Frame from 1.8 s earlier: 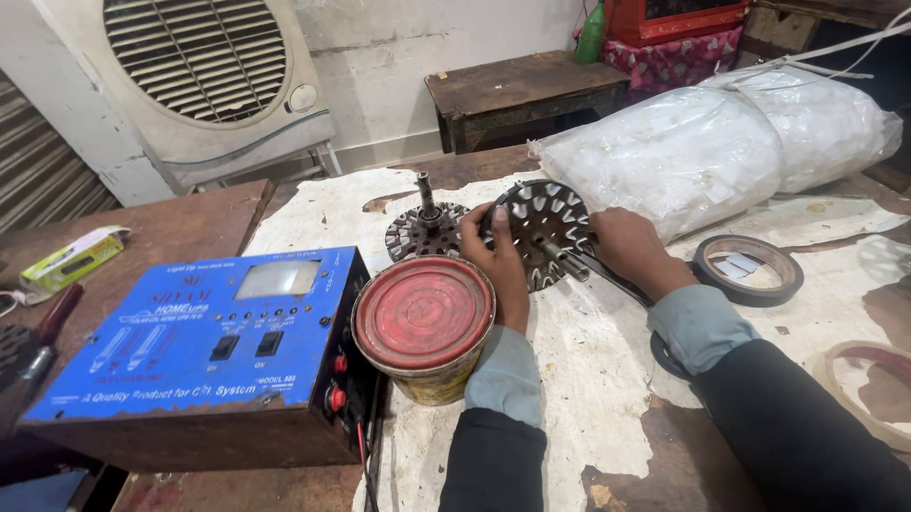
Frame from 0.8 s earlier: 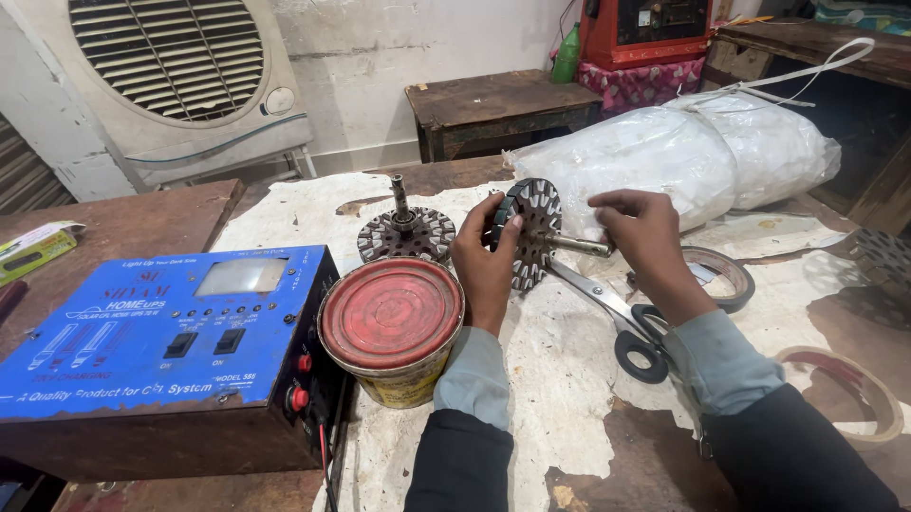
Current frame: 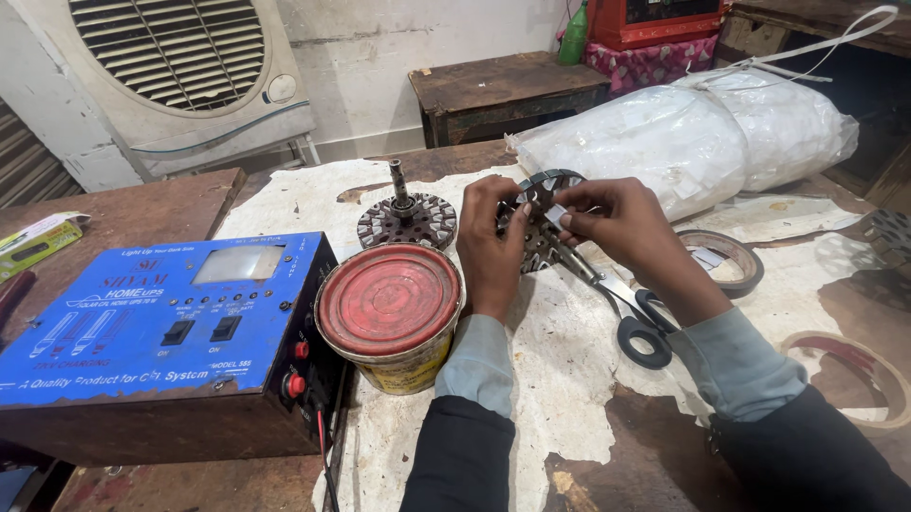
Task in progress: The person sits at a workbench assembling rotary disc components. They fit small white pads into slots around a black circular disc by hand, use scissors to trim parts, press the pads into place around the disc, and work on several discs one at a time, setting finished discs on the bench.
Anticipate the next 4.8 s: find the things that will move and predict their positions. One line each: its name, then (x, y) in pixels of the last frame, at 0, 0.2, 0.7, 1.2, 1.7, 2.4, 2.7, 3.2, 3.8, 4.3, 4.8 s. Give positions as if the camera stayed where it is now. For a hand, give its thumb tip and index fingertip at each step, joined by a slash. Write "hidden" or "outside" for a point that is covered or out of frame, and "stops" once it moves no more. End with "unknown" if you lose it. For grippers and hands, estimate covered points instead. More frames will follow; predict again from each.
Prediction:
small white pad: (557, 215) (549, 214) (552, 205) (560, 207) (554, 205) (530, 202) (531, 197) (541, 207) stops
left hand: (524, 204)/(519, 189) (527, 217)/(537, 209) (549, 224)/(541, 210) (539, 211)/(549, 201) (546, 207)/(548, 198) (534, 205)/(534, 199) (535, 205)/(535, 201) (540, 218)/(542, 209) (534, 207)/(540, 209) (536, 207)/(539, 207) (537, 208)/(540, 215)
right hand: (564, 220)/(556, 201) (557, 221)/(555, 204) (569, 209)/(569, 201) (560, 221)/(566, 195) (559, 203)/(557, 187) (544, 224)/(541, 196) (555, 225)/(540, 199) (558, 218)/(552, 203) (552, 224)/(548, 182) (547, 225)/(551, 196) (553, 216)/(551, 204)

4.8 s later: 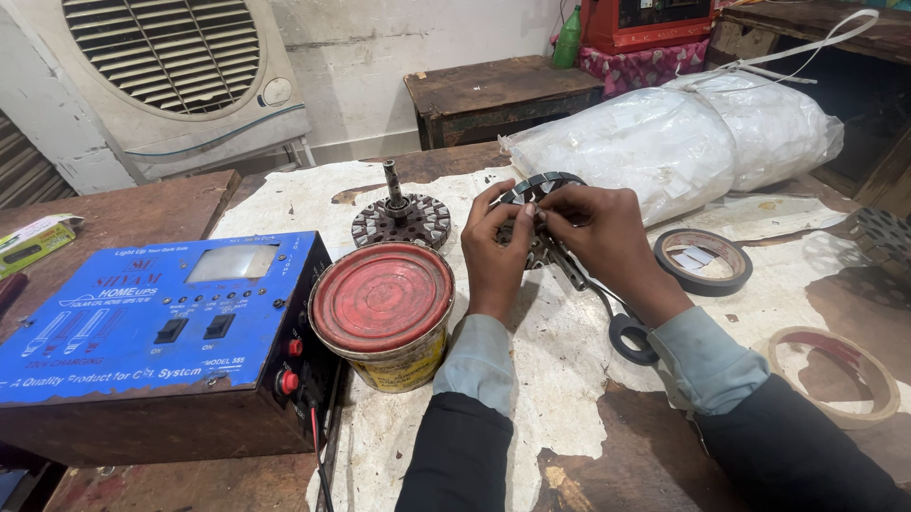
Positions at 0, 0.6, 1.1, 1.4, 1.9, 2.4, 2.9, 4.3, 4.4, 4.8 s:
left hand: (529, 208)/(532, 215) (521, 205)/(503, 204) (523, 208)/(513, 203) (526, 211)/(514, 204) (525, 208)/(516, 197) (528, 202)/(512, 186) (538, 210)/(518, 195) (534, 219)/(505, 200) (534, 221)/(512, 210) (532, 220)/(501, 200)
right hand: (545, 216)/(543, 204) (543, 214)/(545, 207) (549, 215)/(551, 206) (548, 214)/(551, 210) (544, 210)/(569, 187) (549, 212)/(551, 163) (555, 206)/(553, 177) (564, 208)/(559, 184) (595, 200)/(587, 181) (598, 217)/(592, 208)

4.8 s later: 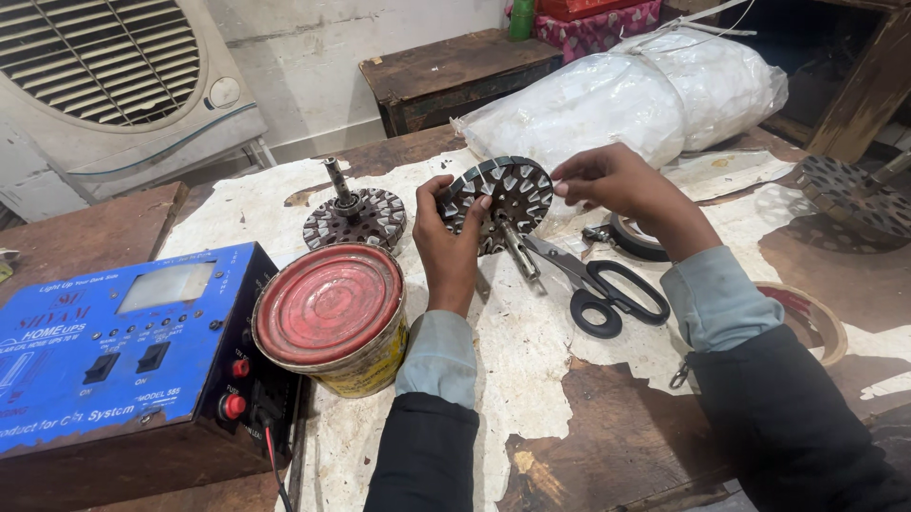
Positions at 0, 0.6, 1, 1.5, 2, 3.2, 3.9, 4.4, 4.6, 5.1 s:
black slotted disc with shaft and dark rim: (497, 205) (499, 206) (500, 205) (498, 206) (486, 202) (474, 197) (469, 211) stops
black-handled scissors: (581, 276) (581, 276) (581, 276) (587, 279) (635, 271) (674, 271) stops
small white pad: hidden hidden hidden hidden (583, 278) (565, 286) (546, 266) (535, 258) (530, 246) (520, 227)
left hand: (488, 199)/(455, 181) (482, 198)/(456, 191) (480, 197)/(454, 189) (479, 196)/(450, 189) (463, 190)/(440, 191) (457, 183)/(451, 188) (424, 200)/(410, 192) (401, 220)/(360, 218) (401, 219)/(360, 214) (412, 219)/(373, 212)
right hand: (555, 188)/(549, 179) (580, 243)/(582, 234) (584, 237)/(580, 237) (560, 289)/(581, 272) (602, 271)/(623, 268) (578, 301)/(592, 283) (555, 277)/(575, 255) (536, 266)/(561, 252) (532, 258)/(535, 252) (525, 239)/(502, 211)

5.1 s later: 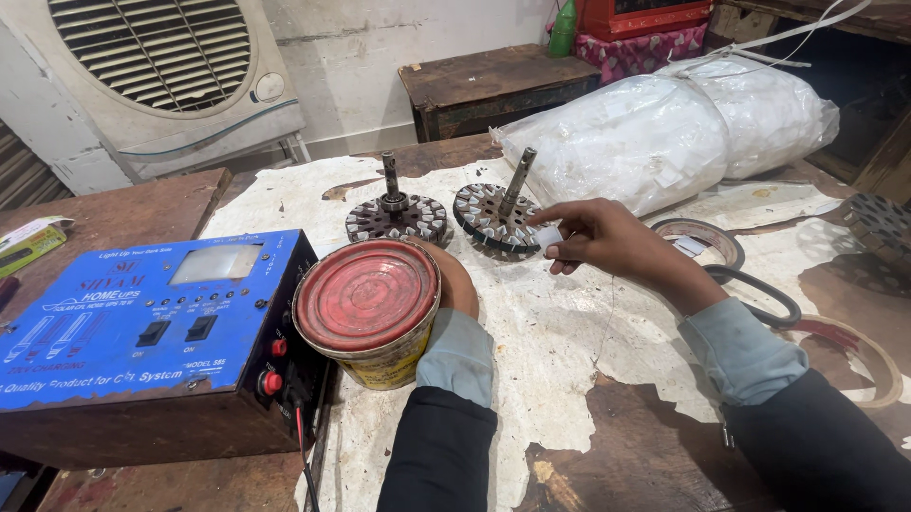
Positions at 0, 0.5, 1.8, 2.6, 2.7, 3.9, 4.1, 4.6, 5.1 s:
black slotted disc with shaft and silver rim: (396, 222) (399, 223) (449, 192) (458, 196) (452, 196) (467, 205) (507, 205) (531, 218) (502, 224)
small white pad: (548, 238) (536, 263) (549, 244) (543, 254) (542, 253) (552, 245) (554, 215) (589, 207) (557, 199)
left hand: (442, 220)/(405, 211) (441, 225)/(405, 216) (466, 219)/(440, 201) (473, 213)/(435, 186) (469, 212)/(432, 191) (466, 229)/(449, 190) (467, 223)/(463, 182) (511, 211)/(496, 179) (472, 210)/(464, 181)
right hand: (552, 250)/(531, 221) (542, 261)/(527, 264) (554, 233)/(550, 240) (542, 246)/(537, 247) (540, 246)/(537, 247) (559, 239)/(550, 243) (561, 222)/(550, 225) (598, 197)/(588, 191) (567, 197)/(559, 179)

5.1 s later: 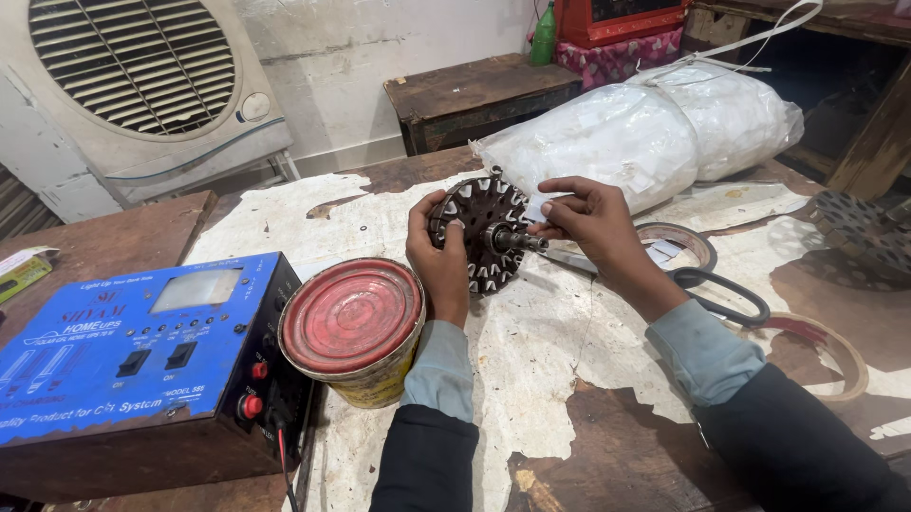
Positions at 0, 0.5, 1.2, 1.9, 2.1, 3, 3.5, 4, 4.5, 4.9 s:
black slotted disc with shaft and silver rim: (484, 235) (491, 231) (499, 233) (496, 231) (496, 232) (494, 232) (498, 232) (508, 226) stops
small white pad: (537, 208) (523, 207) (505, 200) (507, 209) (511, 212) (509, 211) (513, 207) (525, 206) (514, 212) (518, 213)
left hand: (454, 223)/(445, 194) (462, 215)/(486, 204) (491, 211)/(493, 202) (492, 213)/(491, 218) (495, 215)/(494, 219) (495, 217)/(494, 221) (499, 212)/(496, 215) (516, 215)/(514, 212) (504, 208)/(503, 216) (505, 206)/(505, 211)
right hand: (545, 206)/(538, 189) (532, 208)/(528, 195) (516, 227)/(514, 204) (510, 233)/(512, 194) (513, 232)/(515, 199) (514, 229)/(511, 206) (525, 215)/(519, 195) (538, 205)/(535, 201) (518, 224)/(516, 205) (522, 230)/(514, 194)

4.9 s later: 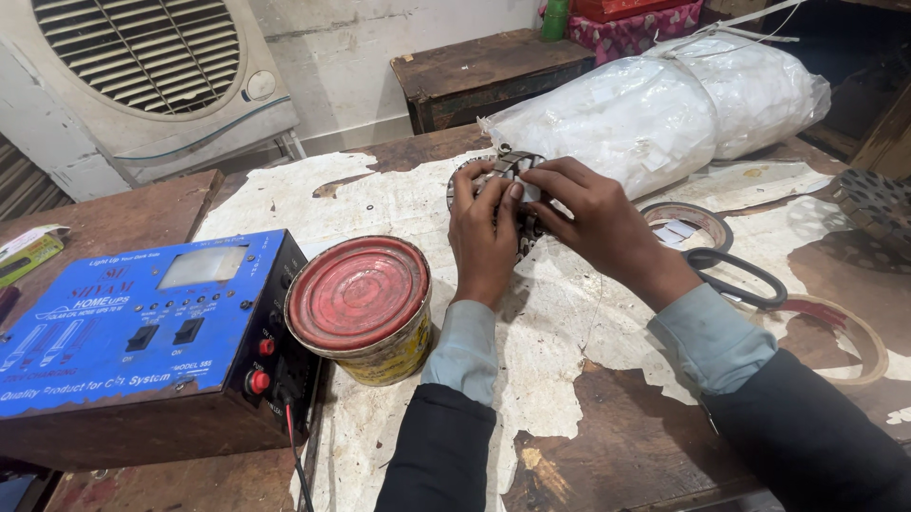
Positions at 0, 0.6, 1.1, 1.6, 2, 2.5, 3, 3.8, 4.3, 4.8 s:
left hand: (515, 183)/(515, 189) (523, 189)/(527, 182) (512, 187)/(493, 165) (505, 184)/(501, 173) (515, 187)/(513, 175) (504, 184)/(500, 173) (524, 204)/(496, 177) (524, 198)/(505, 181) (532, 205)/(512, 187) (534, 202)/(508, 189)
right hand: (532, 209)/(525, 171) (539, 196)/(537, 184) (539, 194)/(537, 185) (537, 194)/(534, 186) (538, 193)/(541, 187) (540, 195)/(542, 150) (541, 194)/(527, 152) (543, 196)/(532, 159) (546, 203)/(522, 159) (546, 201)/(520, 157)

